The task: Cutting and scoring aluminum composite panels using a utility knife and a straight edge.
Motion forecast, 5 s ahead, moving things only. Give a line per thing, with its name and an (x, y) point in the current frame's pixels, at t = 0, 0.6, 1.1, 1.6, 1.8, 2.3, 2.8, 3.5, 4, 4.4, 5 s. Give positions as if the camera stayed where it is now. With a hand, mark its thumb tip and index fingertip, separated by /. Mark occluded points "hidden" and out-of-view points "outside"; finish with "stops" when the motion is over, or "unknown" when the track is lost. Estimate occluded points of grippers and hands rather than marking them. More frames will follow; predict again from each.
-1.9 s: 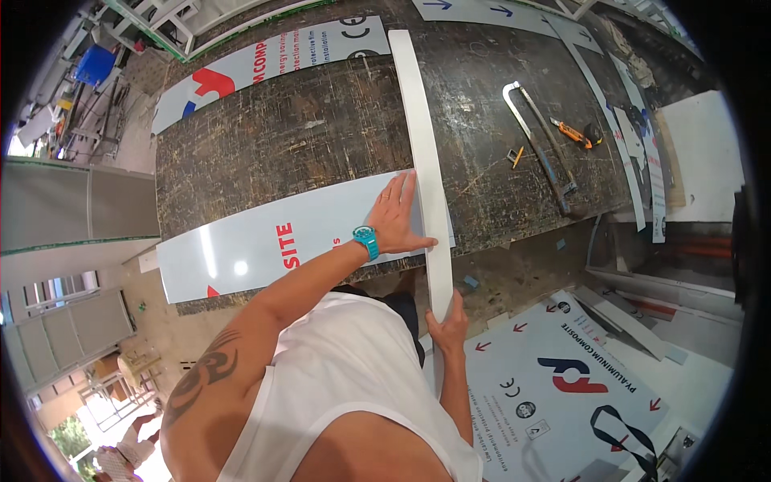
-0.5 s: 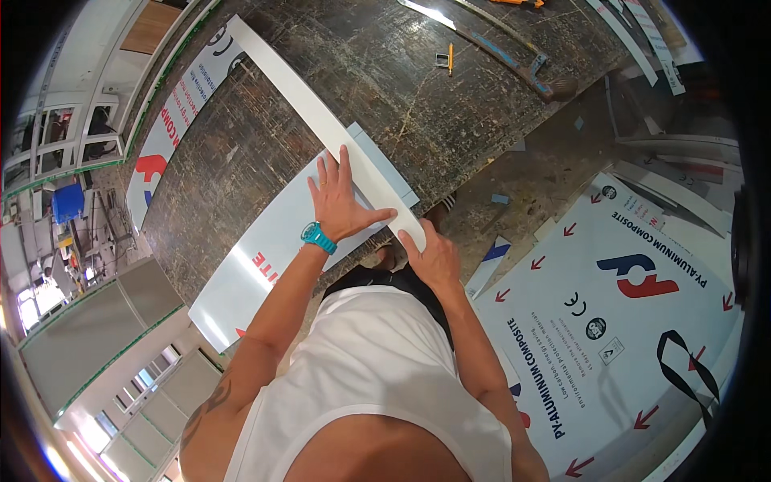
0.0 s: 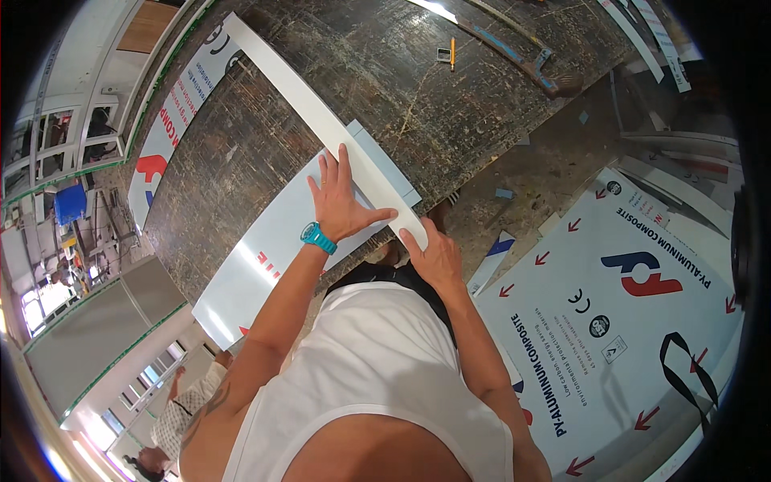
right hand: (406, 236)/(422, 225) (406, 234)/(424, 225) (407, 235)/(423, 226) (406, 234)/(423, 225) (406, 234)/(423, 225) (406, 236)/(423, 226) (405, 242)/(424, 226) (417, 252)/(423, 225) stops

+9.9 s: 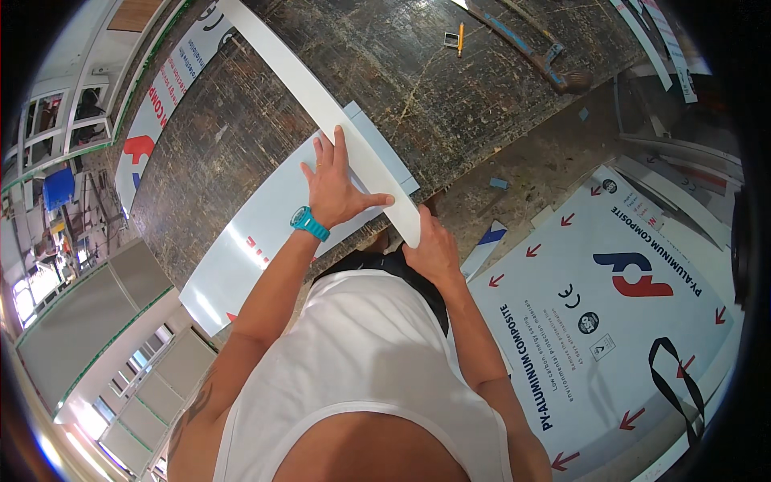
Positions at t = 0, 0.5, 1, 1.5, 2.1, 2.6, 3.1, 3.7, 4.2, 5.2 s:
orange utility knife: hidden outside outside outside (423, 210) (418, 206) (418, 209) (415, 205) (412, 200) (358, 125)
right hand: (414, 244)/(420, 213) (460, 178)/(479, 158) (536, 20)/(540, 8) outside (441, 238)/(442, 202) (436, 238)/(429, 201) (442, 248)/(434, 210) (437, 239)/(431, 201) (436, 234)/(428, 198) (383, 159)/(376, 125)

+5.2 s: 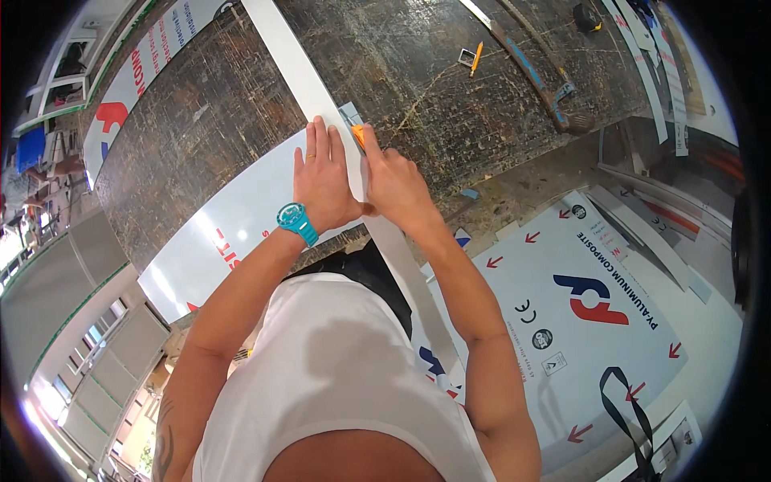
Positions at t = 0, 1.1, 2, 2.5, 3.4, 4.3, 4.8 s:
long white straight edge bar: (355, 169) hidden (358, 170) (359, 164) (309, 117) (436, 151) (493, 20)
orange utility knife: (360, 137) (364, 145) (361, 143) (368, 145) (447, 232) (513, 139) (547, 19)
right hand: (371, 168)/(370, 130) (376, 190)/(375, 143) (373, 173)/(368, 134) (379, 182)/(376, 139) (411, 257)/(447, 227) (482, 172)/(519, 128) (534, 52)/(543, 7)

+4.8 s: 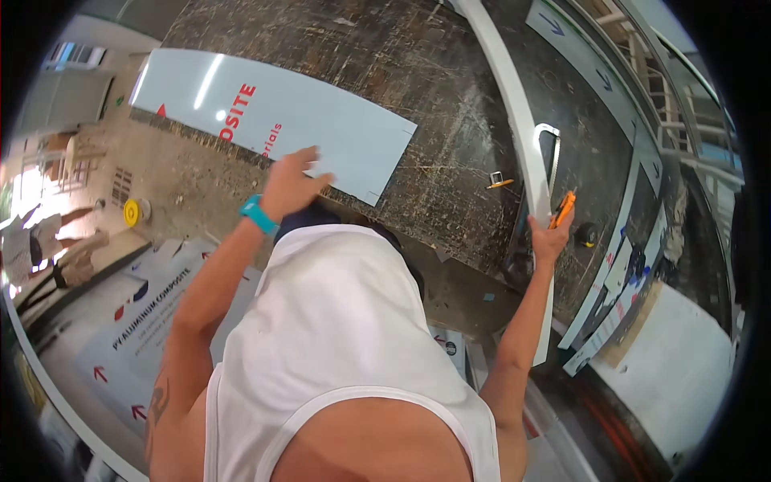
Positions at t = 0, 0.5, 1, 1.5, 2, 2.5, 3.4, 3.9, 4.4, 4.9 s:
long white straight edge bar: (535, 178) (527, 141) stops
pale blue composite panel with red lettering: (259, 111) (259, 111) (259, 111) (261, 111) (259, 114) (261, 111) (255, 108) (219, 105) (224, 116) (257, 119)
left hand: (328, 179)/(315, 153) (287, 206)/(281, 203) (329, 192)/(328, 186) (336, 180)/(339, 178) (340, 177)/(345, 179) (340, 175)/(346, 181) (346, 173)/(355, 180) (307, 166)/(319, 166) (317, 175)/(329, 173) (361, 171)/(369, 168)
right hand: (534, 218)/(570, 202) (561, 198)/(582, 197) (524, 190)/(526, 184) (380, 195)/(382, 183) (385, 188)/(384, 187) (397, 188)/(395, 190) (397, 182)/(394, 182) (356, 195)/(350, 198) (378, 202)/(364, 210) (391, 187)/(390, 214)

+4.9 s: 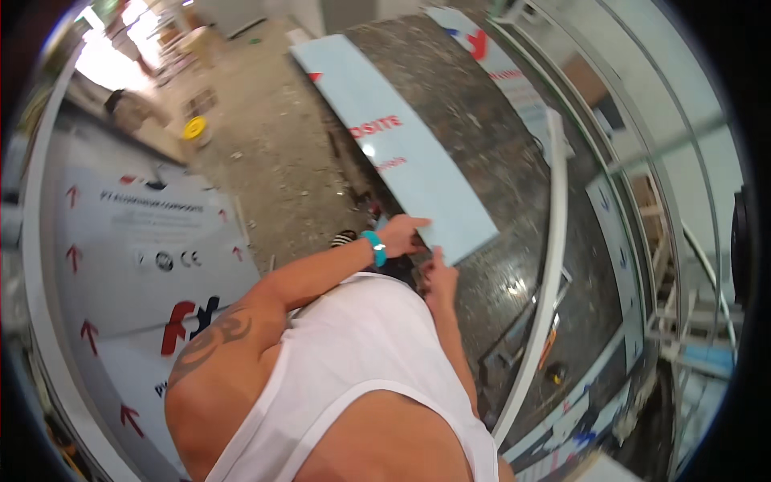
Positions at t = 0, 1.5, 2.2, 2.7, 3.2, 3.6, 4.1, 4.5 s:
pale blue composite panel with red lettering: (381, 137) (372, 120) (382, 148) (379, 152) stops
left hand: (426, 223)/(429, 227) (402, 218)/(411, 211) (413, 245)/(416, 246) (411, 253)/(412, 259) (274, 257)/(272, 256) (272, 291)/(268, 287) (298, 258)/(295, 259) (292, 267)/(290, 269)
right hand: (439, 248)/(427, 267) (506, 217)/(501, 220) (502, 240)/(510, 234) (493, 265)/(506, 264) (467, 293)/(474, 288) (457, 289)/(463, 284) (457, 292)/(461, 288) (453, 292)/(456, 288)

